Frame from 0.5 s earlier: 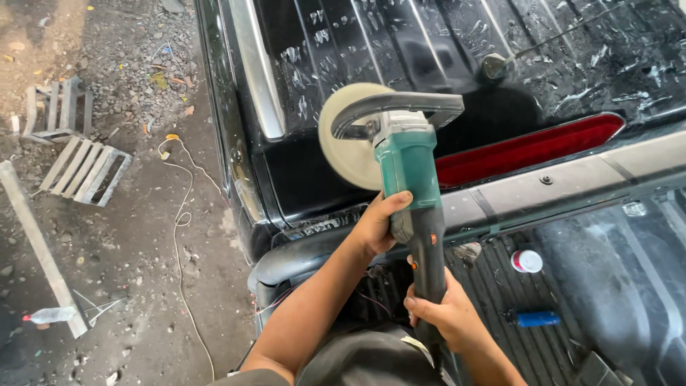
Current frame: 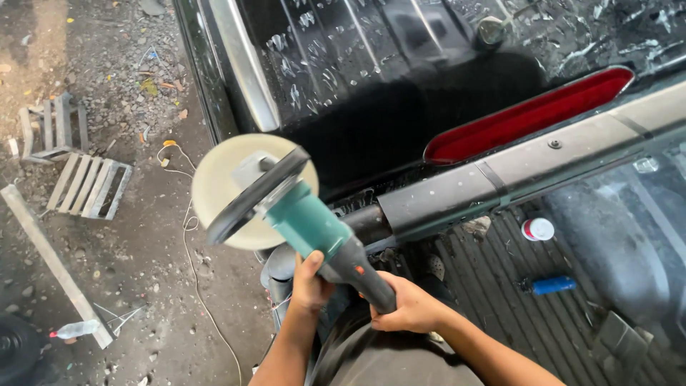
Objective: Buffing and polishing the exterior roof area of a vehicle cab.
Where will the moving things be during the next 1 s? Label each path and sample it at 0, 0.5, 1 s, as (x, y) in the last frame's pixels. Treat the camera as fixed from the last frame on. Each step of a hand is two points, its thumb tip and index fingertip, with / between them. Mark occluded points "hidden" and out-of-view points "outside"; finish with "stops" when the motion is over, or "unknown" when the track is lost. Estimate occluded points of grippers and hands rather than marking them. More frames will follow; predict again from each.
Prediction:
teal rotary polisher with foam pad: (299, 218) (351, 198) (318, 215)
left hand: (320, 253)/(331, 230) (368, 239)/(372, 212) (338, 254)/(345, 225)
right hand: (375, 325)/(363, 293) (402, 317)/(393, 283) (374, 321)/(368, 292)

